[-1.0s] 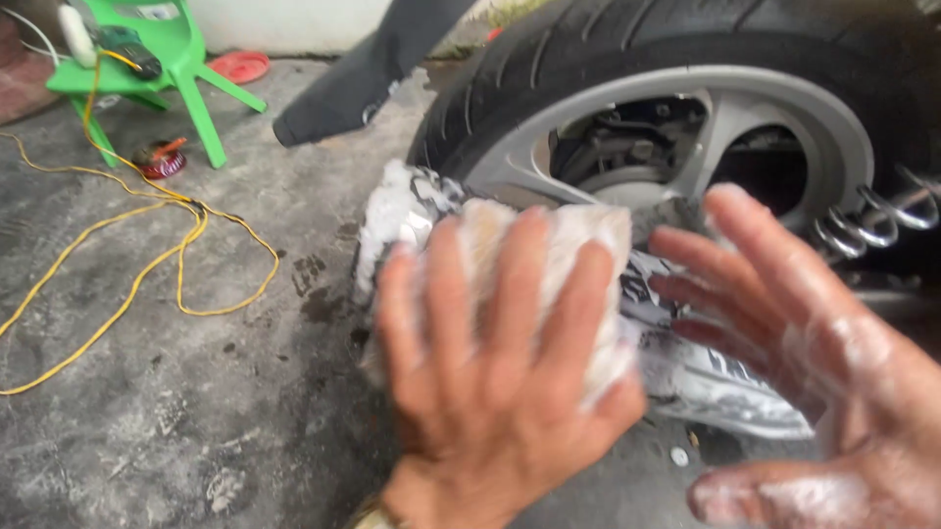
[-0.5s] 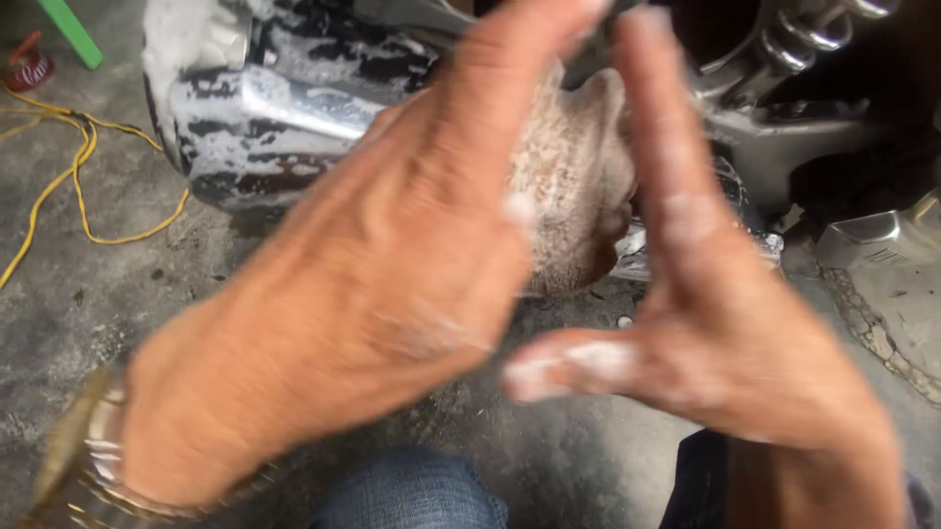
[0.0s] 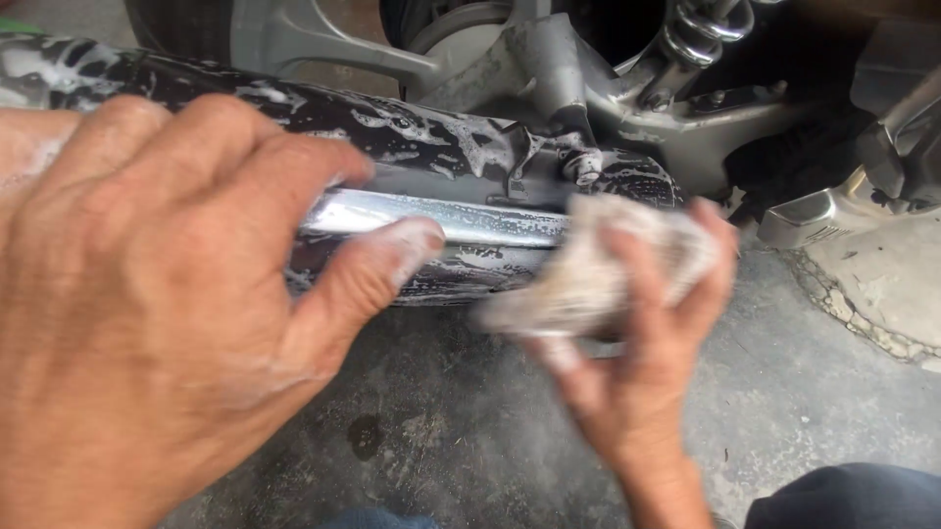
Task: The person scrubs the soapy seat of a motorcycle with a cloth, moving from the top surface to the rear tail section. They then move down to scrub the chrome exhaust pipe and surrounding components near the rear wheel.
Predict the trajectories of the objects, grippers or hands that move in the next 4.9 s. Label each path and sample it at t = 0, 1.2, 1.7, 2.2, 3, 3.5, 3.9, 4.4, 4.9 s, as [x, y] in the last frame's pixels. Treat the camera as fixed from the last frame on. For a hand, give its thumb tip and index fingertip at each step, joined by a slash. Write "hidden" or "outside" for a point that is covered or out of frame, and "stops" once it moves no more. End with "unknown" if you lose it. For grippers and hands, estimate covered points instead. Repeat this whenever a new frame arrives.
soapy beige cloth: [603, 272] [704, 259] [712, 260] [706, 271] [725, 252] [733, 247] [663, 199] [661, 183] [538, 133]
left hand: [426, 241]/[359, 158] [423, 196]/[325, 201] [413, 195]/[321, 198] [398, 196]/[315, 194] [382, 204]/[307, 208] [387, 194]/[309, 195] [404, 187]/[318, 193] [424, 192]/[335, 184] [428, 190]/[337, 187]
right hand: [511, 316]/[605, 217] [734, 236]/[693, 239] [749, 248]/[707, 230] [764, 239]/[700, 227] [752, 221]/[701, 198] [759, 220]/[728, 204] [653, 199]/[676, 152] [669, 147]/[633, 156] [524, 106]/[539, 54]

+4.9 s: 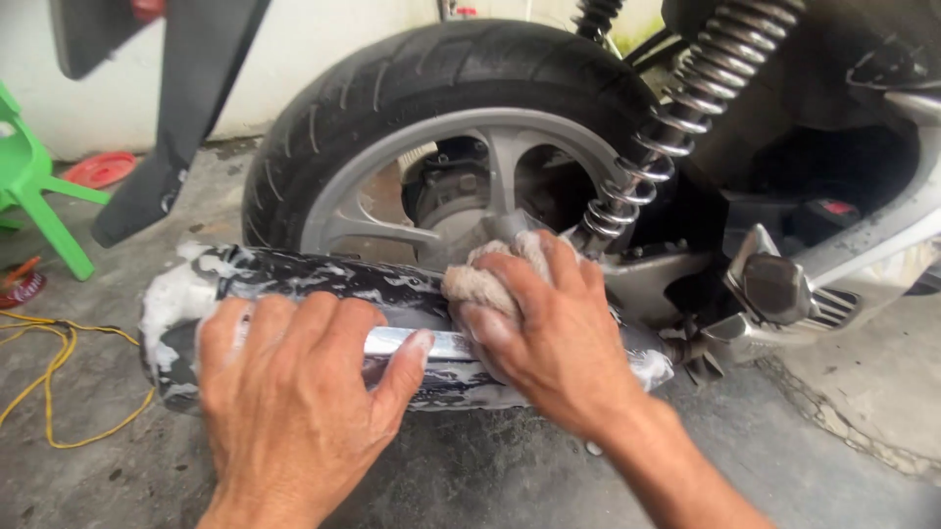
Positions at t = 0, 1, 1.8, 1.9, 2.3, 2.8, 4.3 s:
soapy beige cloth: [497, 291] [513, 273] [514, 303] [512, 275] [528, 328] [511, 290] [230, 350]
left hand: [423, 331]/[369, 330] [421, 326]/[367, 329] [426, 320]/[371, 332] [426, 321]/[368, 336] [415, 327]/[370, 325] [267, 305]/[255, 321] [124, 310]/[218, 281]
right hand: [483, 278]/[496, 243] [511, 255]/[513, 260] [520, 269]/[511, 275] [509, 286]/[512, 264] [544, 294]/[532, 268] [501, 291]/[499, 250] [196, 384]/[205, 328]

